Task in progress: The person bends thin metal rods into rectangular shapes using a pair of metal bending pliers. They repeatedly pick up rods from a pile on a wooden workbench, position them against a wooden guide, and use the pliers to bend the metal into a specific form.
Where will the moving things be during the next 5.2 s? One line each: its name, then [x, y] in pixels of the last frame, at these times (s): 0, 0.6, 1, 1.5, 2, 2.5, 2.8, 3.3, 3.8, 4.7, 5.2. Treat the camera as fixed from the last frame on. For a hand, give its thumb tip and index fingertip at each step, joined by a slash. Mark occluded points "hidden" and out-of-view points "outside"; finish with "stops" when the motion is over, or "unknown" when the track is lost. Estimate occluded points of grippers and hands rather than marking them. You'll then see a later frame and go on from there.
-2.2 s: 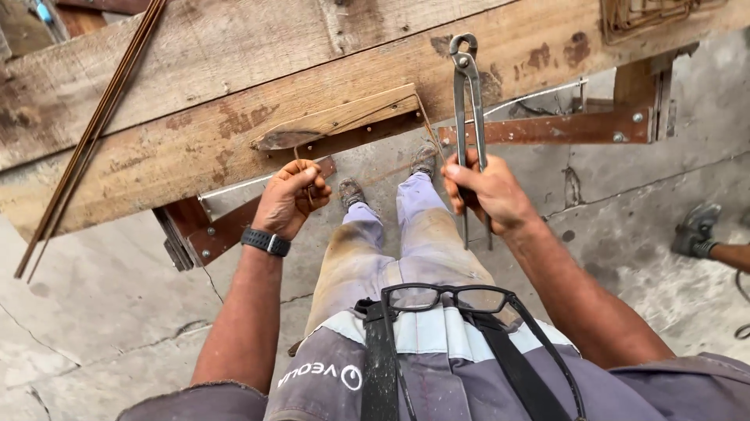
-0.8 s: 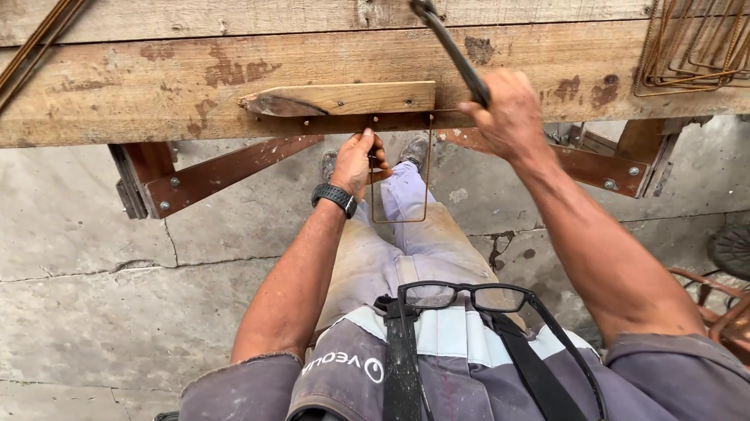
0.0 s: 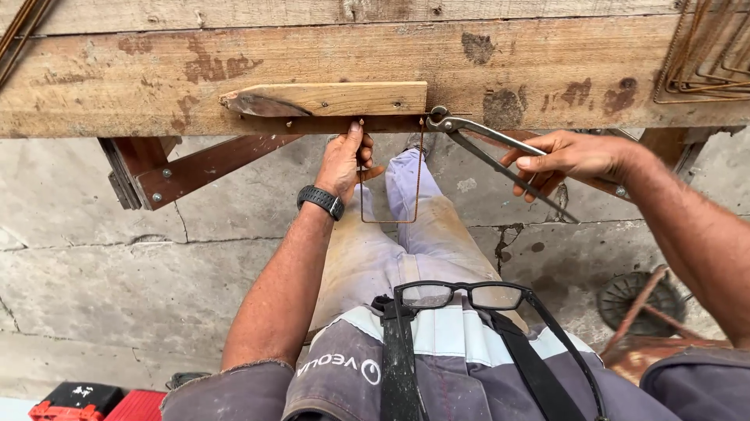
metal bending pliers: [498, 152] [479, 152] [428, 183] [394, 175] [391, 175] [460, 223] [454, 224] [464, 218] [548, 287] [559, 291] hidden
thin rusty metal rod: [389, 222] [390, 220] [388, 220] [405, 219] [401, 220] [397, 229] [402, 243] [421, 256] [603, 142] hidden hidden
left hand: [358, 123]/[370, 143] [356, 123]/[370, 145] [360, 122]/[376, 142] [360, 119]/[376, 145] [360, 121]/[376, 149] [375, 223]/[374, 215] [380, 235]/[378, 225] [393, 246]/[392, 238] [599, 162]/[596, 150] [727, 75]/[705, 56] outside
right hand: [521, 166]/[501, 168] [497, 204]/[518, 197] [403, 228]/[411, 223] [351, 201]/[359, 200] [348, 197]/[355, 193] [452, 241]/[453, 236] [445, 242]/[447, 237] [455, 240]/[457, 241] [535, 294]/[527, 301] [515, 327]/[511, 330] unknown

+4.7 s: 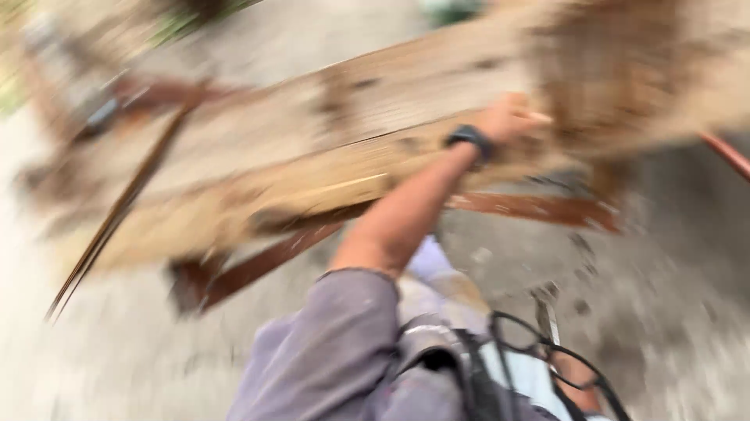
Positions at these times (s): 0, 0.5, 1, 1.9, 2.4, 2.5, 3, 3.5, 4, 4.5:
metal bending pliers: [547, 325] hidden hidden [439, 334] [436, 335] [436, 337] [439, 298] [419, 239] [427, 221] [400, 259]
thin rusty metal rod: hidden hidden hidden [147, 275] [198, 267] [209, 260] [235, 252] [240, 254] [239, 253] [245, 249]
left hand: [538, 122]/[527, 114] [123, 208]/[122, 195] [89, 246]/[75, 247] [161, 250]/[154, 254] [228, 256]/[216, 255] [231, 257]/[215, 256] [236, 253]/[219, 253] stops

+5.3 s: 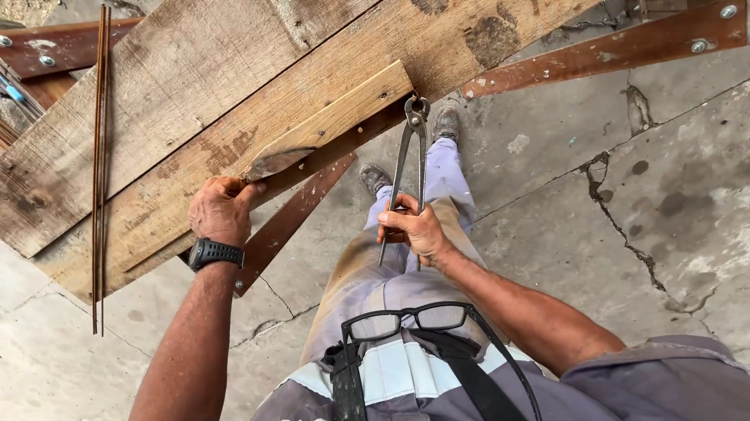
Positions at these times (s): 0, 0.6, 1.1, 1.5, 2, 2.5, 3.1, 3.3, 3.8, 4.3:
metal bending pliers: [409, 173] [410, 173] [479, 189] [475, 197] [457, 128] [505, 54] outside outside [522, 52] [514, 96]
thin rusty metal rod: [270, 181] [271, 181] [252, 194] [268, 183] [262, 112] [397, 125] [424, 92] [437, 86] [433, 85] [423, 93]
left hand: [261, 185]/[246, 191] [258, 186]/[245, 193] [258, 192]/[249, 194] [266, 185]/[257, 187] [263, 143]/[276, 138] [308, 187]/[311, 175] [288, 179]/[292, 182] [298, 173]/[307, 179] [301, 173]/[305, 185] [298, 172]/[303, 187]
right hand: [378, 216]/[385, 211] [389, 212]/[391, 207] [468, 224]/[452, 221] [458, 231]/[451, 231] [442, 190]/[437, 186] [528, 111]/[548, 109] [535, 30]/[561, 22] [539, 27]/[551, 13] [565, 76]/[563, 85] [546, 95]/[526, 107]

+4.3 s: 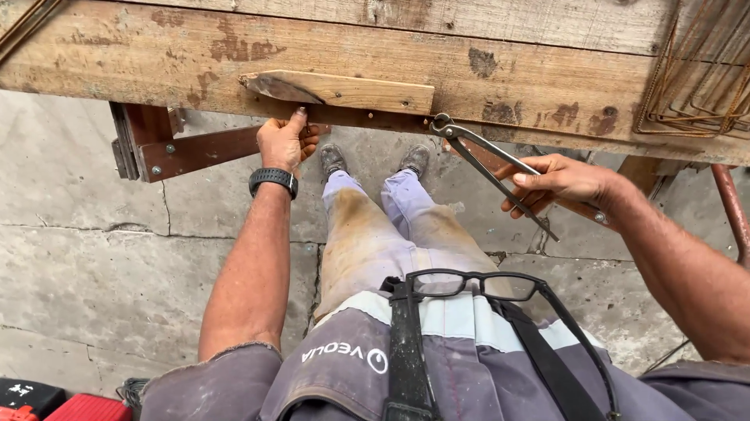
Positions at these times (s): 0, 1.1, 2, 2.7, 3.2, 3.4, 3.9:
metal bending pliers: [498, 167] [451, 185] [452, 188] [401, 189] [389, 185] [387, 183] [402, 197]
thin rusty metal rod: [438, 120] [433, 124] [424, 122] stops
left hand: [303, 109]/[297, 124] [300, 110]/[295, 123] [299, 110]/[292, 124] [301, 109]/[296, 125] [302, 107]/[313, 132] stops
right hand: [518, 180]/[499, 180] [438, 237]/[448, 235] [452, 224]/[446, 239] [362, 223]/[362, 224] [347, 212]/[346, 213] [344, 209]/[343, 211] [376, 230]/[363, 218]

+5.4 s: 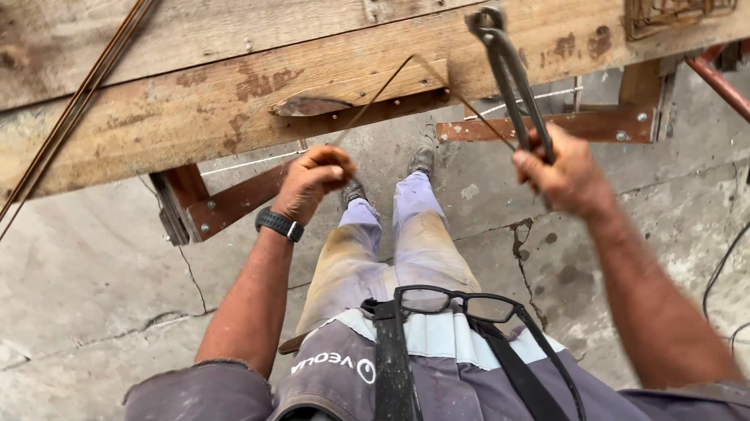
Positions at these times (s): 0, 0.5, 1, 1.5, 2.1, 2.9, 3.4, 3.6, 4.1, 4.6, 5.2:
metal bending pliers: [518, 99] [477, 39] [501, 41] [532, 114] [526, 113] [527, 118] [528, 104] [524, 105] [501, 137] [463, 160] [450, 160]
thin rusty metal rod: [415, 56] [381, 109] [391, 105] [397, 109] [395, 105] [397, 103] [393, 108] stops
left hand: [344, 169]/[346, 154] [402, 188]/[414, 198] [405, 177]/[414, 191] [411, 174]/[411, 193] [392, 139]/[428, 139] [394, 109]/[411, 122] [393, 109]/[413, 123] stops
right hand: [515, 156]/[521, 154] [489, 77]/[503, 71] [507, 84]/[517, 80] [557, 135]/[554, 136] [549, 137]/[545, 137] [562, 127]/[536, 133] [562, 103]/[539, 121] [553, 111]/[558, 135] [525, 184]/[527, 178] [454, 212]/[453, 208] [437, 206]/[430, 199]

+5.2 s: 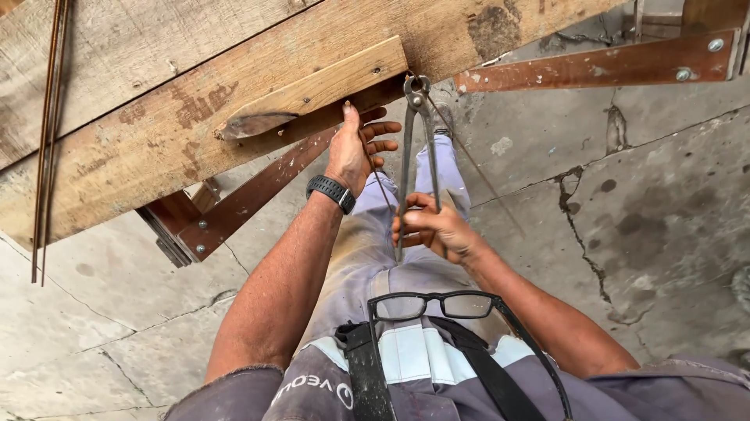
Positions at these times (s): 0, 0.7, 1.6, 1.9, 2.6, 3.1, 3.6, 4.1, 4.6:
metal bending pliers: [418, 158] [422, 161] [397, 156] [397, 157] [393, 160] [473, 113] [473, 103] [502, 62] [519, 79]
thin rusty metal rod: [353, 99] [352, 98] [350, 96] [351, 97] [349, 95] [348, 96] [349, 102] [332, 83] [366, 109]
left hand: [346, 107]/[384, 110] [348, 105]/[387, 111] [346, 105]/[385, 110] [346, 105]/[387, 112] [358, 116]/[375, 119] [362, 121]/[375, 125] [363, 126]/[375, 125] [321, 119]/[360, 149] [380, 122]/[362, 155]
right hand: [405, 216]/[401, 206] [417, 210]/[398, 226] [365, 214]/[359, 219] [368, 216]/[360, 219] [377, 224]/[359, 203] [446, 169]/[448, 164] [437, 163]/[441, 160] [440, 119]/[439, 110] [456, 104]/[462, 109]

